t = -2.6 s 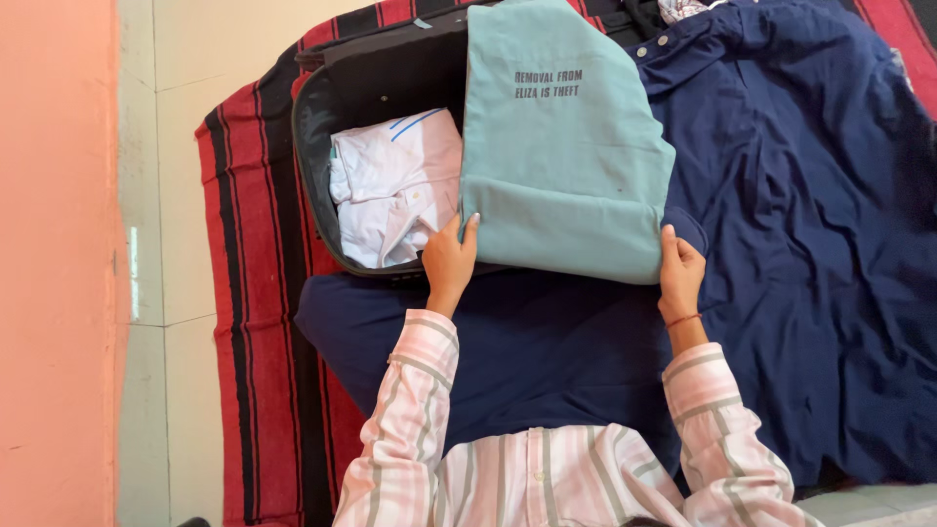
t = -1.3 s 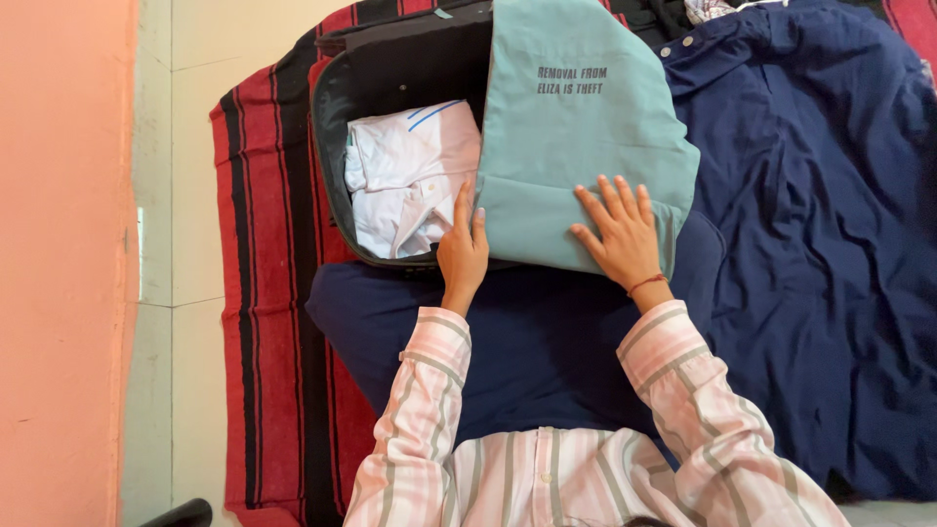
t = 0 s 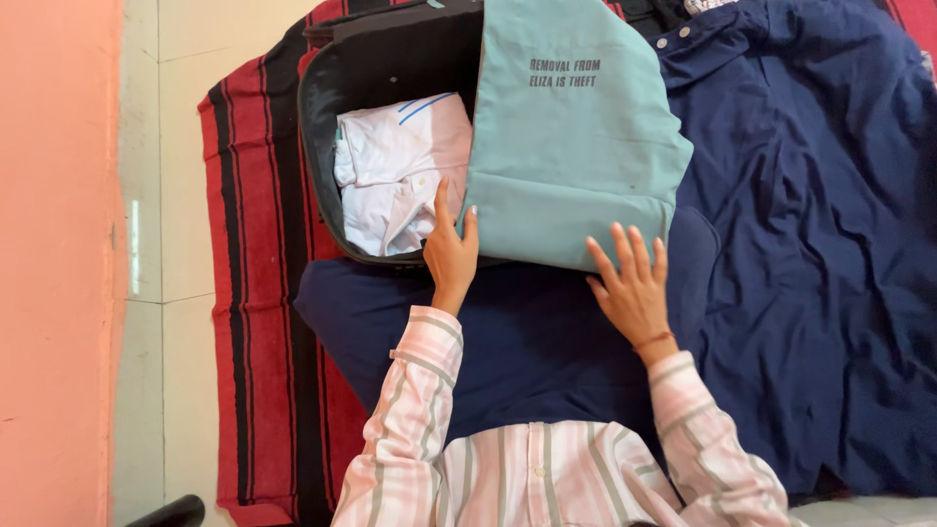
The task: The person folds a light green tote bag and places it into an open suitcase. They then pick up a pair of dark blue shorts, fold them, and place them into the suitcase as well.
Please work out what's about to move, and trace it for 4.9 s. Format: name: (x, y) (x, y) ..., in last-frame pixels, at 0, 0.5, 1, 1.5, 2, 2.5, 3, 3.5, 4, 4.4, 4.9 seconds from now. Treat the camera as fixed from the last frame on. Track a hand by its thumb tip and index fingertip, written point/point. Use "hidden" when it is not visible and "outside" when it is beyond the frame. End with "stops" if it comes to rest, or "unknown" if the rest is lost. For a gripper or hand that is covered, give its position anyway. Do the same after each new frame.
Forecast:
light green printed cloth (tote bag): (574, 143) (574, 142) (578, 145) (578, 151) (585, 142) (571, 101) (582, 97) (583, 103) (582, 102) (582, 107) (594, 144)
left hand: (473, 208)/(443, 178) (507, 254)/(495, 211) (481, 218)/(458, 166) (458, 204)/(504, 189) (479, 216)/(498, 187) (495, 134)/(485, 125) (488, 130)/(484, 147) (489, 129)/(484, 146) (479, 132)/(477, 147) (482, 133)/(480, 138) (495, 190)/(490, 192)
right hand: (591, 278)/(592, 237) (597, 261)/(585, 221) (627, 270)/(604, 225) (643, 276)/(649, 237) (677, 241)/(685, 225) (664, 157)/(664, 163) (720, 154)/(707, 169) (675, 200)/(676, 204) (707, 197)/(700, 194) (720, 167)/(691, 174) (700, 215)/(729, 183)

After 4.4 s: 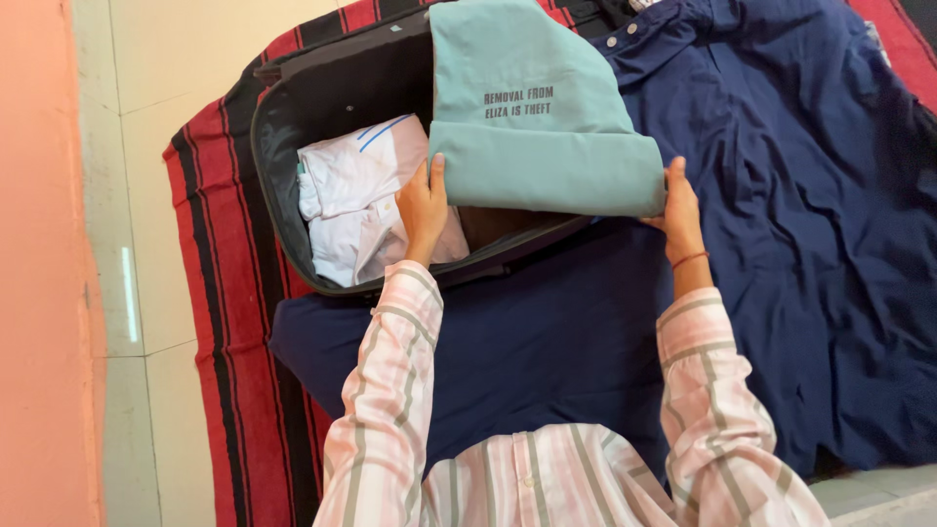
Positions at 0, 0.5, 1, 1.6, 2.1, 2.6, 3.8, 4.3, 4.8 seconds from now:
light green printed cloth (tote bag): (536, 120) (550, 156) (575, 215) (568, 218) (567, 239) (566, 214) (579, 258) stops
left hand: (438, 157)/(439, 161) (457, 212)/(455, 214) (487, 311)/(480, 324) (479, 317)/(451, 299) (486, 353)/(486, 337) (458, 301)/(483, 299) (488, 324)/(487, 323) (492, 317)/(485, 305) (496, 325)/(464, 317)
right hand: (678, 164)/(653, 172) (663, 214)/(687, 180) (691, 315)/(712, 291) (662, 299)/(676, 283) (597, 376)/(557, 347) (565, 258)/(561, 234) (624, 294)/(646, 261) (590, 159)/(609, 126) (576, 156)/(580, 135)

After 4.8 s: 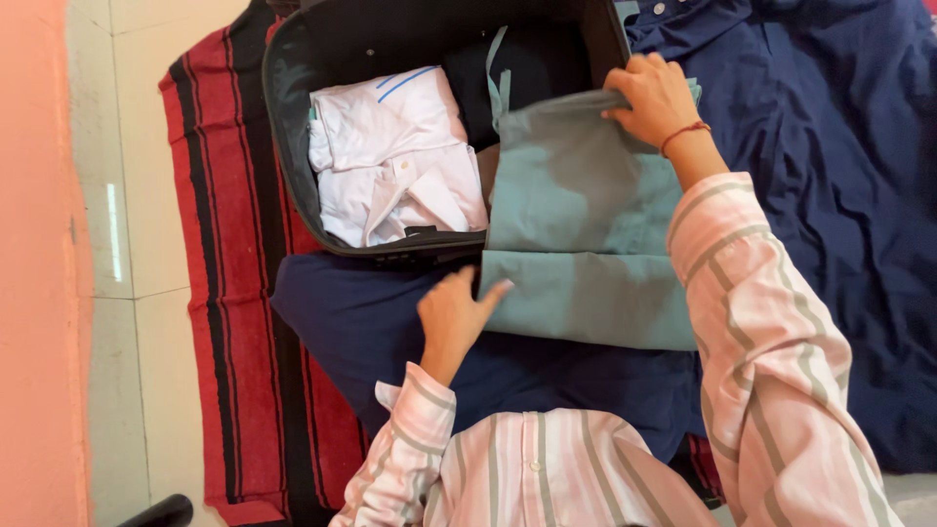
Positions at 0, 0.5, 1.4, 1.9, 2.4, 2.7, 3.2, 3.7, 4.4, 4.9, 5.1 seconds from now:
light green printed cloth (tote bag): (590, 227) (595, 232) (599, 252) (599, 255) (604, 259) (601, 259) (612, 288) (613, 297) (618, 309) (668, 241) (645, 153)
left hand: (506, 286)/(472, 276) (516, 151)/(509, 114) (508, 181)/(493, 134) (522, 196)/(546, 122) (530, 211)/(533, 183) (522, 213)/(517, 182) (521, 314)/(529, 310) (511, 347)/(524, 322) (510, 352)/(518, 321) (578, 361)/(568, 344) (578, 344)/(532, 261)
right hand: (604, 115)/(612, 91) (636, 126)/(630, 120) (637, 187)/(646, 129) (640, 197)/(643, 168) (667, 198)/(652, 184) (651, 219)/(647, 181) (661, 313)/(646, 300) (642, 353)/(597, 309) (621, 341)/(588, 318) (704, 236)/(670, 219) (700, 205)/(681, 186)

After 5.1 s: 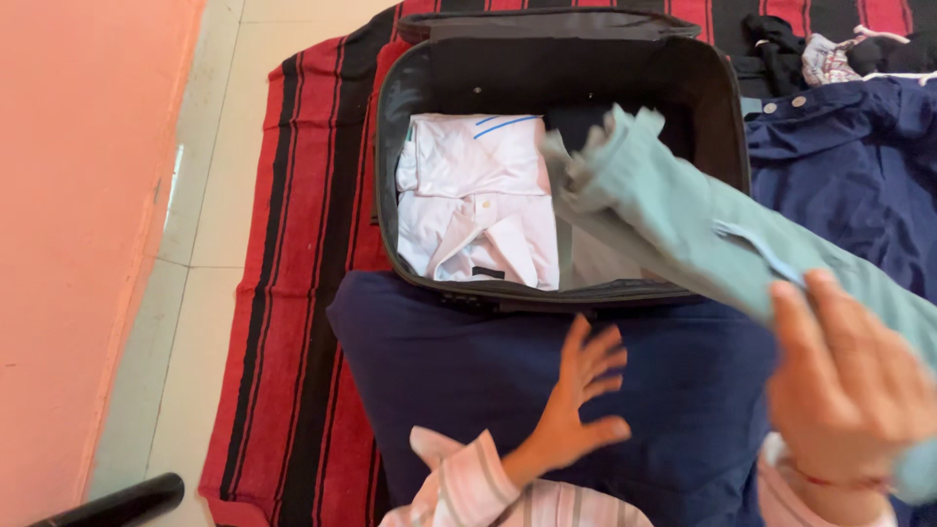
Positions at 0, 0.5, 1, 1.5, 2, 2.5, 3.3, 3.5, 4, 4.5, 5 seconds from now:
light green printed cloth (tote bag): (747, 256) (553, 276) (472, 139) (459, 176) (449, 185) (440, 187) (446, 191) (452, 196) (453, 196) (442, 193) (453, 179)
left hand: (622, 427)/(588, 327) (547, 305)/(567, 294) (449, 91)/(469, 104) (428, 155)/(416, 153) (453, 192)/(428, 148) (439, 278)/(427, 262) (448, 150)/(435, 112) (458, 155)/(440, 122) (458, 156)/(436, 130) (490, 174)/(487, 138) (469, 197)/(441, 169)
right hand: (798, 324)/(781, 299) (627, 340)/(645, 291) (507, 209)/(512, 174) (473, 241)/(491, 211) (451, 282)/(485, 221) (444, 289)/(490, 215) (443, 287)/(449, 265) (445, 292)/(448, 265) (450, 302)/(443, 290) (459, 297)/(463, 293) (457, 270)/(456, 258)

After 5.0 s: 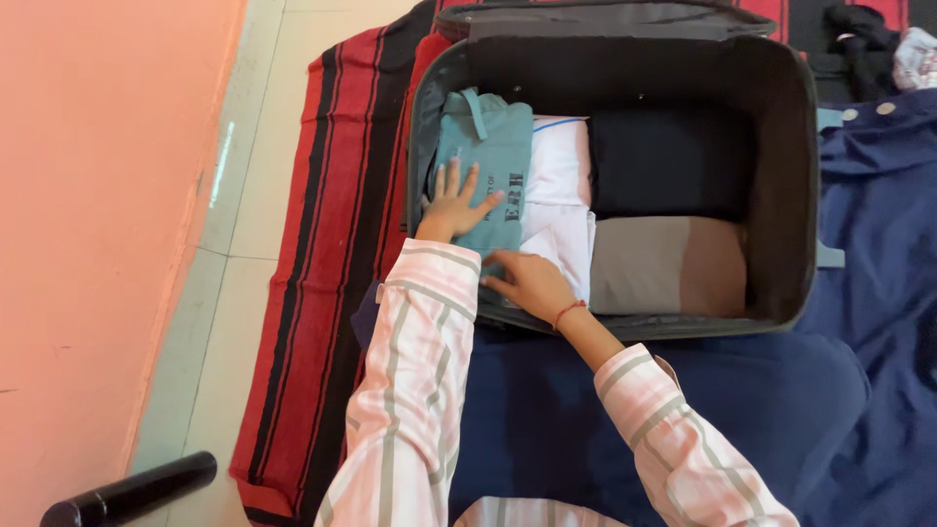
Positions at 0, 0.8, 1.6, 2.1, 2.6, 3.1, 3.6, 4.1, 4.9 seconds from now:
light green printed cloth (tote bag): (485, 181) (470, 179) (473, 183) (464, 202) (457, 197) stops
left hand: (501, 198)/(473, 164) (476, 194)/(453, 161) (496, 205)/(453, 163) (481, 211)/(453, 171) (602, 291)/(601, 259) (587, 272)/(587, 250) (586, 269)/(588, 248) (588, 268)/(589, 247) (594, 268)/(589, 246)
right hand: (485, 284)/(484, 269) (485, 294)/(491, 289) (442, 288)/(443, 279) (482, 342)/(485, 323) (538, 354)/(544, 330) (545, 345)/(544, 325) (548, 343)/(547, 325) (560, 346)/(566, 335) (717, 276)/(742, 271)

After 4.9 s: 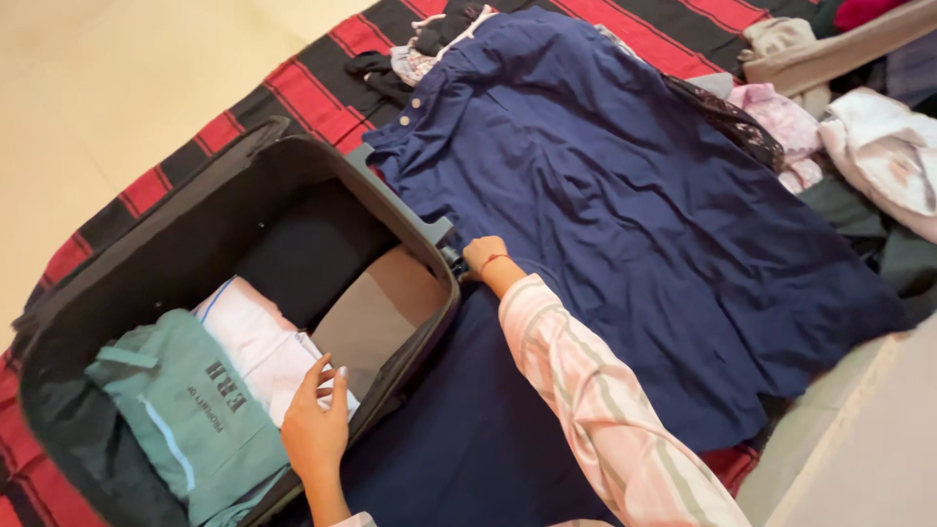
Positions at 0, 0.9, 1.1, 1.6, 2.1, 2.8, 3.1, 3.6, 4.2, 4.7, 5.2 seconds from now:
dark blue shorts: (630, 227) (630, 227) (630, 227) (625, 241) (637, 239) (620, 252) (572, 358) (621, 322) (626, 315) (548, 346) (266, 349)
right hand: (465, 280)/(475, 263) (466, 286)/(470, 271) (469, 275)/(471, 268) (480, 253)/(486, 250) (570, 215)/(562, 226) (547, 50)/(573, 86) (498, 249)/(491, 258) (487, 276)/(520, 239) (498, 255)/(508, 234) (508, 159)/(501, 133) (219, 189)/(191, 117)

